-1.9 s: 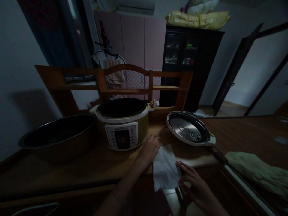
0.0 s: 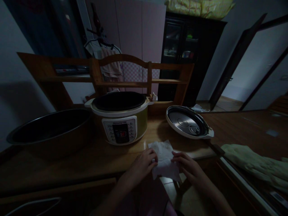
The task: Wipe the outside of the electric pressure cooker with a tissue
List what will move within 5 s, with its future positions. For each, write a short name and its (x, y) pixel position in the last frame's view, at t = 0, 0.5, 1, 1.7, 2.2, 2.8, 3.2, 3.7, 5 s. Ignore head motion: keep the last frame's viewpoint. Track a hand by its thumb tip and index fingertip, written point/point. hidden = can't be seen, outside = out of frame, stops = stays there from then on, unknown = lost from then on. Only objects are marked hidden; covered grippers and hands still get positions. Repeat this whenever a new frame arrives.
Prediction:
white tissue: (164, 161) (163, 158) (164, 159) (164, 150) (161, 150) (161, 150) (160, 150) (160, 151) hidden
left hand: (158, 164)/(159, 163) (155, 174)/(163, 166) (154, 174)/(164, 165) (155, 153)/(156, 153) (150, 148)/(150, 149) (151, 149)/(151, 142) (162, 169)/(164, 164) (156, 173)/(162, 164) unknown
right hand: (179, 166)/(172, 163) (179, 170)/(172, 162) (180, 168)/(172, 162) (177, 148)/(176, 153) (172, 147)/(173, 152) (172, 147)/(172, 149) (172, 147)/(172, 149) (173, 142)/(172, 145) unknown

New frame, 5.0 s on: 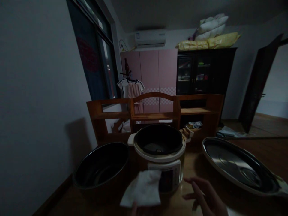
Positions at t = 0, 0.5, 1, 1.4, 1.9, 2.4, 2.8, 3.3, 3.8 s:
white tissue: hidden hidden (167, 179) (167, 177) (172, 182) (170, 171) (174, 166) (186, 186) (159, 190)

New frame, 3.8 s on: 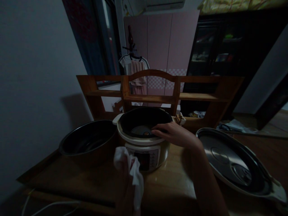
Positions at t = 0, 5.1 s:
white tissue: (130, 170) (133, 177)
green and white electric pressure cooker: (145, 139) (152, 148)
left hand: (137, 184)/(136, 167) (149, 190)/(142, 169)
right hand: (154, 133)/(152, 133) (177, 117)/(175, 122)

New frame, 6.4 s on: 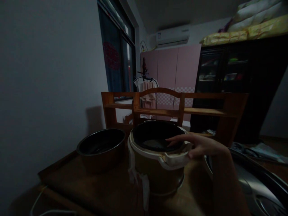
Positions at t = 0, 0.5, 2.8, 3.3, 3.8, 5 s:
white tissue: hidden (141, 183) (130, 145) (138, 161) hidden (141, 140)
right hand: (188, 158)/(169, 139) (180, 148)/(168, 138) (177, 143)/(167, 136) stops

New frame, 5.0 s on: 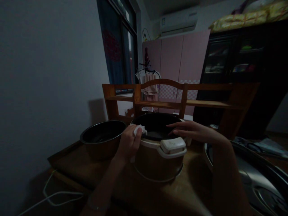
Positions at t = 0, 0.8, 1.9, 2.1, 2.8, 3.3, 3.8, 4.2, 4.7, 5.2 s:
white tissue: (140, 130) (137, 128) (147, 135) (150, 136) (149, 136) (141, 132) stops
left hand: (140, 130)/(143, 132) (140, 126)/(143, 131) (154, 139)/(157, 138) (157, 141)/(160, 138) (155, 143)/(158, 136) (142, 134)/(147, 135) (143, 139)/(147, 131) (143, 141)/(146, 128) (144, 143)/(146, 127) (144, 143)/(147, 128)

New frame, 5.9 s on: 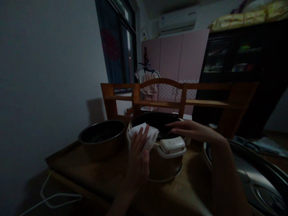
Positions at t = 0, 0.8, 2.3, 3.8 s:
white tissue: (143, 137) (145, 142) (138, 155) (141, 158)
left hand: (145, 148)/(149, 132) (148, 162)/(151, 145) (135, 166)/(140, 150) (141, 173)/(145, 155)

